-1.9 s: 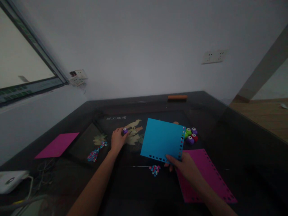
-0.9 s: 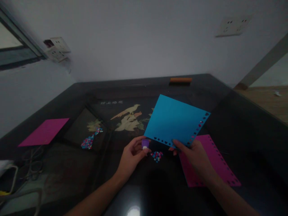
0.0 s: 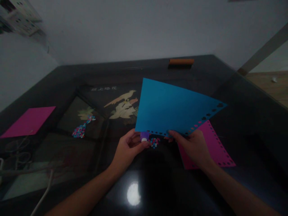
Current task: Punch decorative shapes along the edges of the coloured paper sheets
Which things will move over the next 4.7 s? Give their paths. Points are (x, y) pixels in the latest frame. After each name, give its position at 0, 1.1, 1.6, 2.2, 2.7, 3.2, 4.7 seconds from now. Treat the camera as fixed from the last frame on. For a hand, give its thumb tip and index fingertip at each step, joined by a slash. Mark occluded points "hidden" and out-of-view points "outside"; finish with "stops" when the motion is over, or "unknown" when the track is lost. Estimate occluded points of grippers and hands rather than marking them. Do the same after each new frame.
blue paper sheet: (173, 109) (166, 112) stops
left hand: (150, 142)/(147, 133) (143, 133)/(143, 135) stops

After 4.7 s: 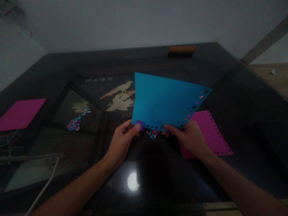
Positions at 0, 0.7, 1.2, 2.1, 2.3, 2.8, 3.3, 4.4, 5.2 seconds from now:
blue paper sheet: (166, 103) (165, 103) (166, 103) (165, 103) (165, 102) (165, 104) (169, 104) (169, 104) (183, 117)
purple craft punch: (139, 125) (139, 126) (139, 126) (139, 126) (139, 126) (139, 127) (140, 128) (141, 129) (151, 137)
left hand: (142, 125)/(142, 126) (141, 124)/(142, 126) (141, 124)/(143, 124) (141, 124)/(143, 123) (141, 125)/(144, 123) (142, 126)/(144, 125) (143, 127)/(145, 124) (144, 129)/(145, 126) (155, 142)/(154, 132)
right hand: (164, 125)/(166, 133) (164, 126)/(167, 133) (164, 126)/(167, 132) (164, 126)/(167, 133) (164, 126)/(167, 133) (165, 126)/(167, 126) (166, 124)/(166, 121) (166, 125)/(166, 121) (178, 134)/(183, 119)

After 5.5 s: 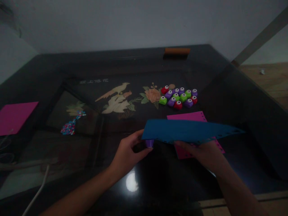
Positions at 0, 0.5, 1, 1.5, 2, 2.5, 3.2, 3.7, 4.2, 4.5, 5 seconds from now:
blue paper sheet: (182, 131) (187, 171) (186, 163) (167, 119) (139, 118) (137, 133) (144, 128) (150, 130) (157, 133) (157, 128) (123, 107)
purple craft punch: (149, 143) (149, 138) (149, 138) (154, 150) (152, 143) (157, 147) (154, 150) stops
left hand: (152, 148)/(151, 132) (153, 152)/(152, 129) (152, 150)/(153, 132) (154, 147)/(157, 144) (148, 143)/(147, 151) (150, 149)/(151, 144) (144, 146)/(149, 141) (148, 151)/(153, 148) (149, 152)/(156, 145) (144, 145)/(149, 142) (118, 120)/(119, 112)
right hand: (176, 140)/(175, 133) (177, 144)/(171, 146) (182, 143)/(171, 143) (177, 134)/(176, 125) (166, 151)/(167, 141) (160, 152)/(158, 147) (157, 153)/(155, 150) (158, 153)/(154, 149) (158, 153)/(154, 149) (157, 153)/(155, 148) (155, 156)/(154, 146)

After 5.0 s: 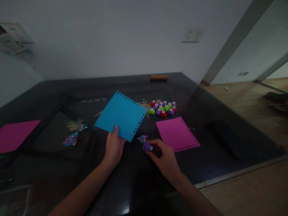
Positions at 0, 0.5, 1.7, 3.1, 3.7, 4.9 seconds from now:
blue paper sheet: (122, 116) (122, 116) (126, 119) (155, 132) (177, 119) (183, 127)
purple craft punch: (148, 147) (152, 140) (146, 110) stops
left hand: (118, 125)/(119, 120) (119, 124)/(120, 122) (120, 124)/(122, 124) (140, 137)/(140, 146) (146, 142)/(144, 131) (154, 138)/(159, 137)
right hand: (148, 152)/(147, 144) (152, 146)/(151, 137) (145, 111)/(146, 109) (166, 127)/(165, 125) (188, 119)/(189, 117) (193, 123)/(192, 121)

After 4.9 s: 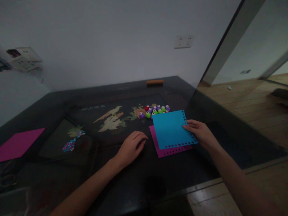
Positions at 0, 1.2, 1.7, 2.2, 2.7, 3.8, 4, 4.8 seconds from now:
blue paper sheet: (173, 130) (170, 136) (169, 137) (169, 138) (169, 138) stops
left hand: (144, 141)/(149, 140) (153, 151)/(160, 141) (153, 151)/(158, 141) (153, 151)/(159, 142) (153, 151)/(159, 142) (138, 210)/(128, 209) (137, 209)/(129, 208) (140, 206)/(130, 207)
right hand: (182, 126)/(183, 123) (177, 132)/(179, 126) (179, 129)/(180, 124) (181, 130)/(180, 127) (180, 128)/(180, 127) (140, 213)/(149, 206) (140, 215)/(149, 205) (138, 214)/(147, 203)

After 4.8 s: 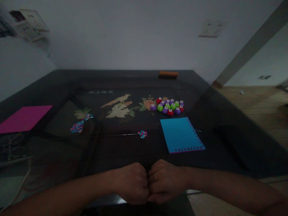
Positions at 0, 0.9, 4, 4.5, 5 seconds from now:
left hand: (147, 196)/(137, 196) (145, 196)/(136, 194) (149, 194)/(144, 195) stops
right hand: (148, 206)/(155, 195) (149, 215)/(153, 195) (247, 134)/(248, 147) unknown

